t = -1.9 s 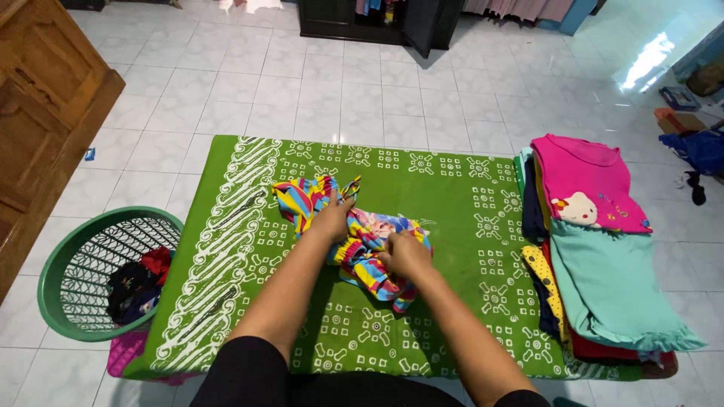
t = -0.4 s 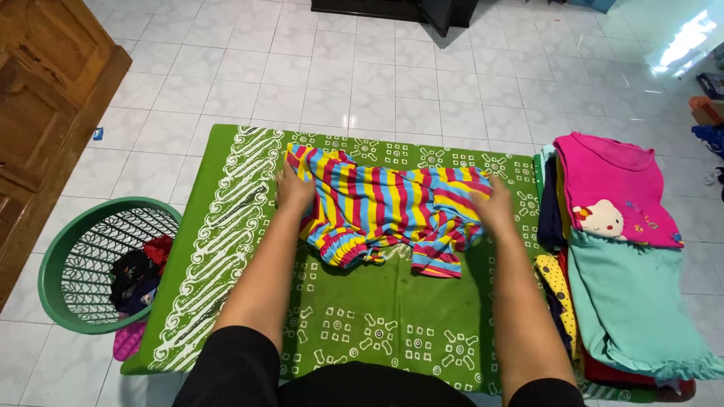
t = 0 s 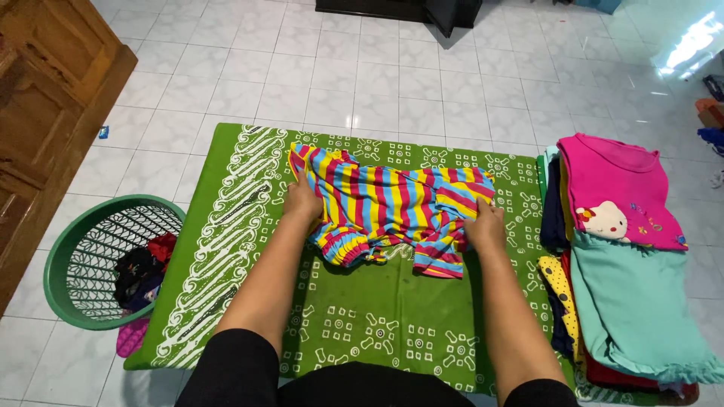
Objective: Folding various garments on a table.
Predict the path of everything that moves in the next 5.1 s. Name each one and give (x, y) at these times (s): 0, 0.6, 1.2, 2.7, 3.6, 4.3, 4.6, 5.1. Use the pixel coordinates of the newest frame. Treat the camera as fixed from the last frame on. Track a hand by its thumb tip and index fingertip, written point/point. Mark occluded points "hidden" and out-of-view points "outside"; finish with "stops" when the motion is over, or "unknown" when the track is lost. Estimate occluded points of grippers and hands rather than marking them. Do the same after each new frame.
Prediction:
colorful striped child's shirt: (389, 206) (398, 222) (398, 208) (387, 261) (392, 239) (391, 234) stops
left hand: (320, 197)/(299, 171) (323, 175)/(316, 176) (377, 243)/(362, 228) (327, 183)/(315, 164) (371, 190)/(356, 157) (372, 209)/(356, 184) (365, 215)/(350, 190) (380, 218)/(368, 193)
right hand: (464, 220)/(482, 196) (477, 216)/(481, 207) (425, 260)/(432, 257) (460, 209)/(465, 190) (460, 184)/(464, 162) (428, 210)/(440, 191) (426, 213)/(439, 191) (390, 221)/(398, 196)

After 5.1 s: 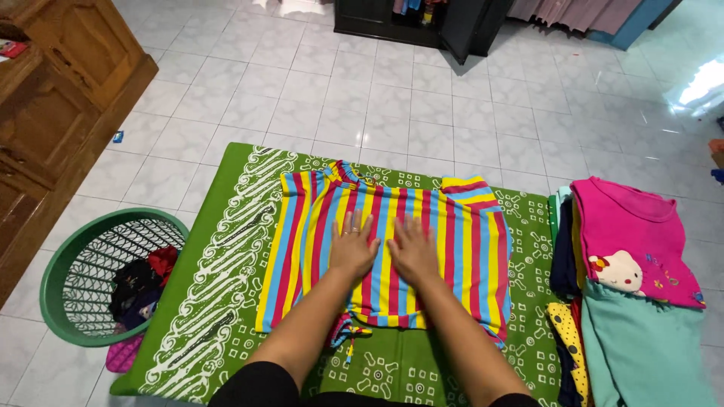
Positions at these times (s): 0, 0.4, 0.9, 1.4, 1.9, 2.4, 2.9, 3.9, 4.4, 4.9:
colorful striped child's shirt: (386, 251) (383, 249) (387, 247) (382, 251) (380, 256) (385, 259) (380, 255) (387, 256) (388, 263) (388, 270)
left hand: (379, 238)/(369, 212) (321, 205)/(317, 192) (284, 207)/(273, 198) (328, 208)/(327, 196) (361, 227)/(348, 202) (365, 229)/(350, 203) (427, 306)/(432, 289) (389, 280)/(372, 244) (376, 231)/(366, 205) (352, 188)/(353, 178)
right hand: (389, 241)/(398, 217) (419, 228)/(436, 207) (354, 239)/(358, 215) (354, 239)/(357, 214) (449, 222)/(468, 205) (452, 232)/(471, 211) (464, 261)/(472, 247) (444, 252)/(463, 232) (440, 216)/(449, 204) (447, 182)/(449, 177)

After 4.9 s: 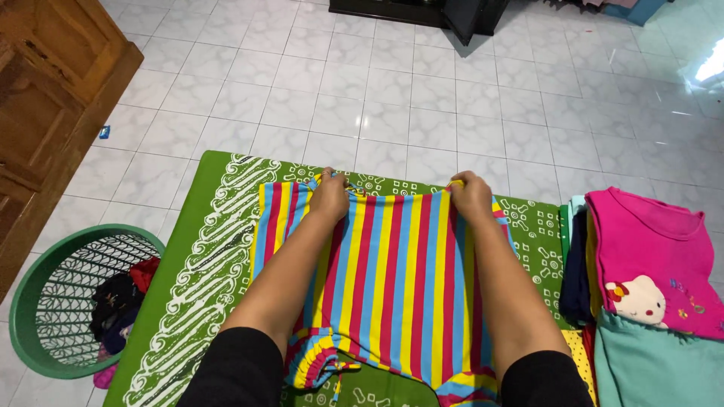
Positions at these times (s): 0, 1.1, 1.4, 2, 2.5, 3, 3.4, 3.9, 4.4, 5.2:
colorful striped child's shirt: (385, 283) (388, 281) (383, 279) (382, 274) (379, 271) (379, 271) (379, 271) (379, 271) (388, 261) (395, 262)
left hand: (346, 194)/(346, 182) (407, 257)/(400, 223) (366, 232)/(349, 205) (341, 229)/(322, 205) (338, 230)/(321, 204) (348, 238)/(337, 209) (372, 243)/(368, 217) (363, 240)/(351, 214) (286, 223)/(271, 202) (348, 230)/(336, 205)
right hand: (448, 187)/(450, 181) (418, 247)/(425, 222) (455, 237)/(477, 217) (431, 229)/(449, 211) (421, 235)/(437, 211) (416, 235)/(428, 212) (376, 242)/(378, 218) (375, 237)/(380, 213) (368, 241)/(376, 217) (344, 257)/(347, 225)

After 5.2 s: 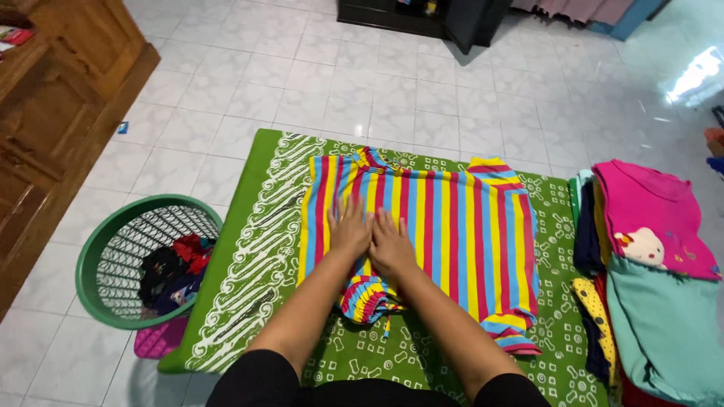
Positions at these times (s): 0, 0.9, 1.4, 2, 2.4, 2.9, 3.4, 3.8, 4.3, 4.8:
colorful striped child's shirt: (417, 243) (411, 258) (387, 256) (390, 258) (416, 262) (427, 265) (418, 258) stops
left hand: (370, 216)/(358, 193) (389, 250)/(373, 221) (470, 315)/(473, 296) (483, 329)/(480, 305) (316, 256)/(292, 240) (306, 249)/(288, 228) (367, 252)/(355, 224) (384, 240)/(369, 215) (376, 233)/(352, 211) (375, 209)/(361, 185)
right hand: (368, 241)/(370, 211) (480, 260)/(498, 238) (509, 248)/(512, 250) (500, 242)/(506, 228) (374, 268)/(376, 241) (360, 282)/(364, 252) (431, 259)/(445, 235) (431, 250)/(439, 228) (468, 238)/(488, 222) (471, 209)/(481, 197)

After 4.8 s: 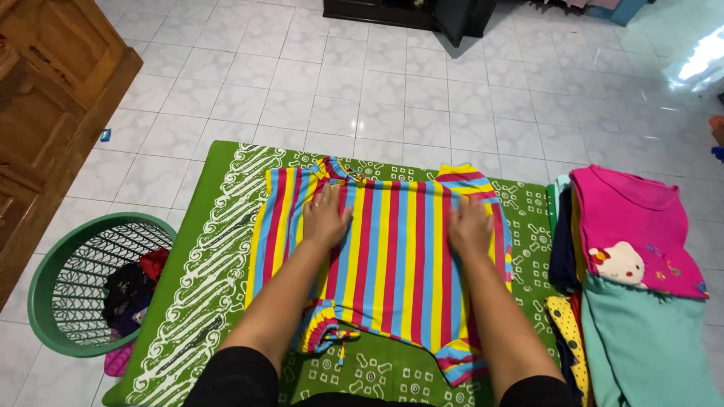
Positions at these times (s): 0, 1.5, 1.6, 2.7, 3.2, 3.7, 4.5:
colorful striped child's shirt: (384, 258) (387, 262) (387, 263) (388, 239) (398, 242) (389, 238) (387, 239)
left hand: (352, 210)/(337, 185) (295, 219)/(285, 211) (285, 209)/(274, 199) (277, 175)/(277, 169) (301, 169)/(287, 148) (383, 210)/(372, 183) (382, 208)/(370, 182)
right hand: (452, 209)/(463, 196) (483, 240)/(505, 232) (488, 238)/(508, 230) (522, 193)/(526, 188) (503, 198)/(519, 188) (427, 209)/(443, 186) (470, 206)/(496, 192)

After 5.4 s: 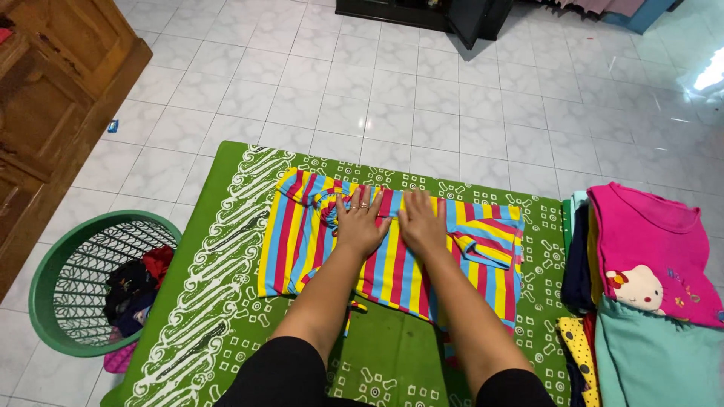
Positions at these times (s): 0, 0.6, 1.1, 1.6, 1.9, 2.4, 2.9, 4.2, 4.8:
colorful striped child's shirt: (391, 251) (401, 251) (402, 251) (388, 251) (388, 251) (383, 256) (390, 246) (396, 228) (407, 219)
left hand: (389, 220)/(380, 191) (296, 176)/(292, 169) (279, 166)/(274, 161) (372, 217)/(360, 188) (409, 277)/(409, 269) (422, 310)/(422, 303) (352, 274)/(348, 259) (297, 227)/(290, 229) (287, 193)/(286, 188)
right hand: (400, 211)/(408, 189) (402, 213)/(417, 189) (403, 213)/(418, 189) (394, 249)/(408, 218) (444, 259)/(442, 251) (435, 339)/(445, 322) (491, 276)/(489, 270) (359, 215)/(363, 200) (380, 221)/(380, 199)

